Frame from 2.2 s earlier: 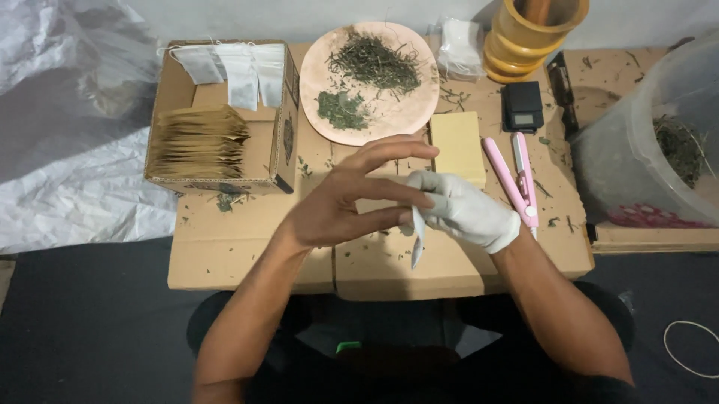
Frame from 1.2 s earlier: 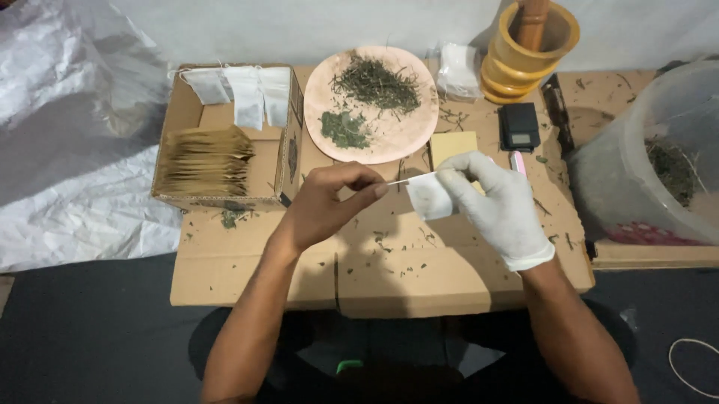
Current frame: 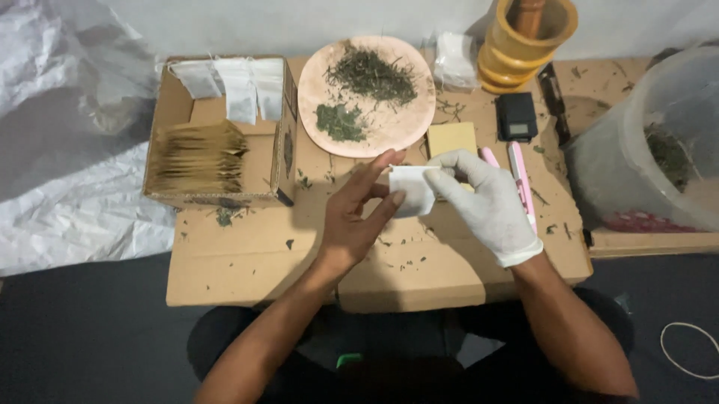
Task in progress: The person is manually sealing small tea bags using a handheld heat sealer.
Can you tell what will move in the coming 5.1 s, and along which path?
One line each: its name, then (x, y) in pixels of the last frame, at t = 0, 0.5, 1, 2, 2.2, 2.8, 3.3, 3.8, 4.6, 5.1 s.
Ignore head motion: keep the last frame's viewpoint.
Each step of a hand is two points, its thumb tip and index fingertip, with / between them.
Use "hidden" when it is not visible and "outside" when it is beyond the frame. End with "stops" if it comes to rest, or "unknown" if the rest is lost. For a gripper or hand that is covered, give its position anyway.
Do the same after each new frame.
white tea bag with string: (411, 191) (377, 162) (373, 168) (385, 182) (386, 182) (398, 188) (399, 191) (398, 193) (397, 195) hidden
pink handheld heat sealer: (517, 182) (517, 182) (495, 187) (389, 192) (392, 179) (446, 164) (446, 165) (443, 170) (446, 172) (451, 177)
left hand: (402, 197)/(390, 149) (371, 183)/(358, 137) (366, 181)/(359, 136) (379, 198)/(372, 158) (383, 200)/(382, 161) (383, 201)/(389, 160) (386, 201)/(387, 161) (389, 199)/(391, 161) (388, 200)/(387, 163) (393, 204)/(389, 171)
right hand: (434, 178)/(433, 173) (515, 213)/(546, 194) (503, 199)/(532, 201) (457, 209)/(449, 161) (436, 202)/(433, 164) (433, 206)/(425, 172) (430, 203)/(424, 168) (423, 200)/(418, 175) (421, 196)/(420, 174) (415, 199)/(420, 180)

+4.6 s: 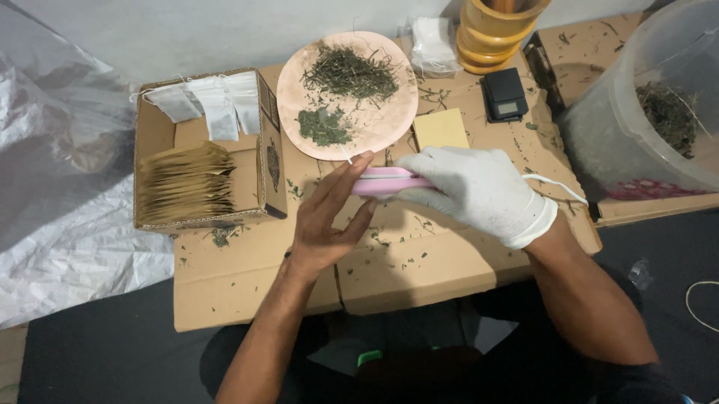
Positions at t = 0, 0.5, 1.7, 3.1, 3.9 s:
pink handheld heat sealer: (400, 182) (399, 187) (388, 184) (391, 169) (385, 168)
left hand: (373, 200)/(364, 163) (378, 204)/(368, 171) (370, 197)/(362, 168) (370, 188)/(369, 179) (367, 187)/(365, 180)
right hand: (404, 192)/(401, 170) (398, 197)/(401, 176) (394, 196)/(380, 170) (400, 186)/(387, 185) (392, 180)/(387, 187)

